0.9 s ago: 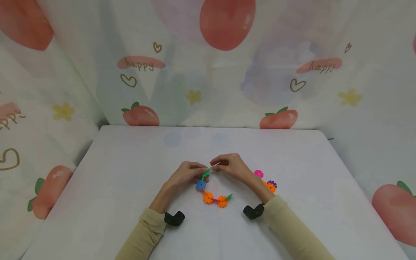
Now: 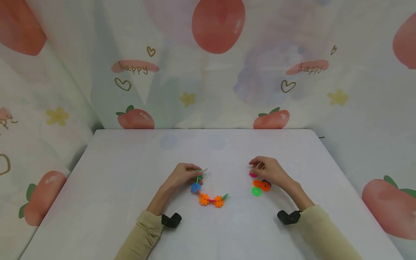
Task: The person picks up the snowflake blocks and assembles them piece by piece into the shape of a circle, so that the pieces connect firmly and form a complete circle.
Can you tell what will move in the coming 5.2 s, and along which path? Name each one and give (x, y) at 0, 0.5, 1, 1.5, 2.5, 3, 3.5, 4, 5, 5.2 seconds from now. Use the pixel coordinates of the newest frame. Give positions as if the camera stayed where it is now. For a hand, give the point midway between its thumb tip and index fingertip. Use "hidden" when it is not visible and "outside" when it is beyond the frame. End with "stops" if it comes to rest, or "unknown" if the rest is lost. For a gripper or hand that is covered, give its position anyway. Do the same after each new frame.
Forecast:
pink snowflake block: (253, 174) (252, 173) (235, 170) (219, 167) (209, 169) (209, 169) (209, 169) (207, 170) stops
light green snowflake block: (257, 191) (257, 191) (257, 191) (257, 191) (257, 191) (257, 191) (257, 191) (257, 191) (253, 188) (247, 184)
right hand: (257, 168) (259, 173) (242, 169) (226, 166) (216, 166) (216, 165) (218, 166) (235, 171) (260, 187) (254, 182)

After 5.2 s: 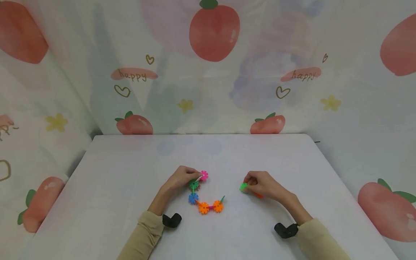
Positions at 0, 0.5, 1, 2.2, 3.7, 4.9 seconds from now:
light green snowflake block: (244, 188) (225, 176) (210, 174) (204, 173) stops
orange snowflake block: hidden hidden hidden (255, 189) (255, 189) (228, 177)
right hand: (251, 186) (232, 176) (219, 174) (212, 174) (259, 185) (236, 175)

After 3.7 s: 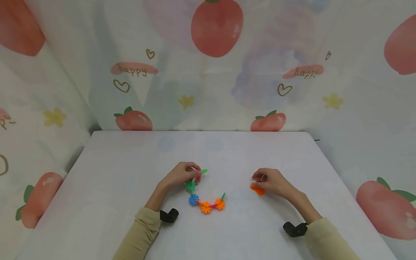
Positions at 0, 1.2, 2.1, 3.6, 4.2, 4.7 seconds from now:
orange snowflake block: (254, 186) (228, 175) (211, 172) (204, 168) stops
purple snowflake block: (264, 185) (264, 185) (264, 185) (264, 185) (263, 185) (247, 176)
right hand: (259, 182) (236, 173) (218, 170) (260, 177) (270, 186) (255, 176)

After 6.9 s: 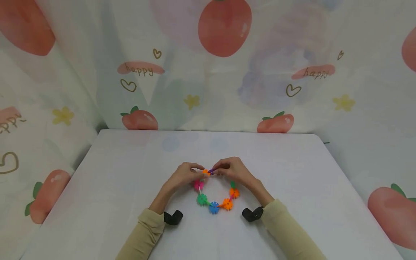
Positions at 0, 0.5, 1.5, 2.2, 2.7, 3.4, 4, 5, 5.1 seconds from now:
orange snowflake block: (264, 196) (264, 196) (264, 196) (264, 196) (253, 183) (227, 170) (215, 172) stops
right hand: (221, 171) (223, 173) (265, 187) (271, 195) (261, 183) (236, 170) (223, 169) (230, 171) (235, 175)

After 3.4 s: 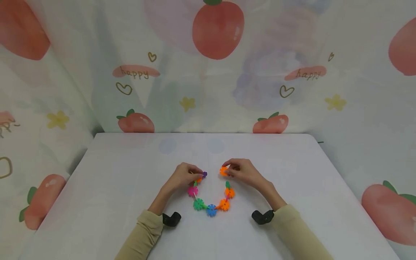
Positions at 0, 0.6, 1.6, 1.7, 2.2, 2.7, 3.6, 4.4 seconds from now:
chain of colorful snowflake blocks: (210, 209) (210, 209) (208, 209) (207, 208) (211, 207) (213, 202) (214, 198) (214, 199)
orange snowflake block: (224, 171) (211, 173) (209, 172) stops
right hand: (232, 170) (219, 170) (227, 172) (231, 176) (232, 184) (226, 175) stops

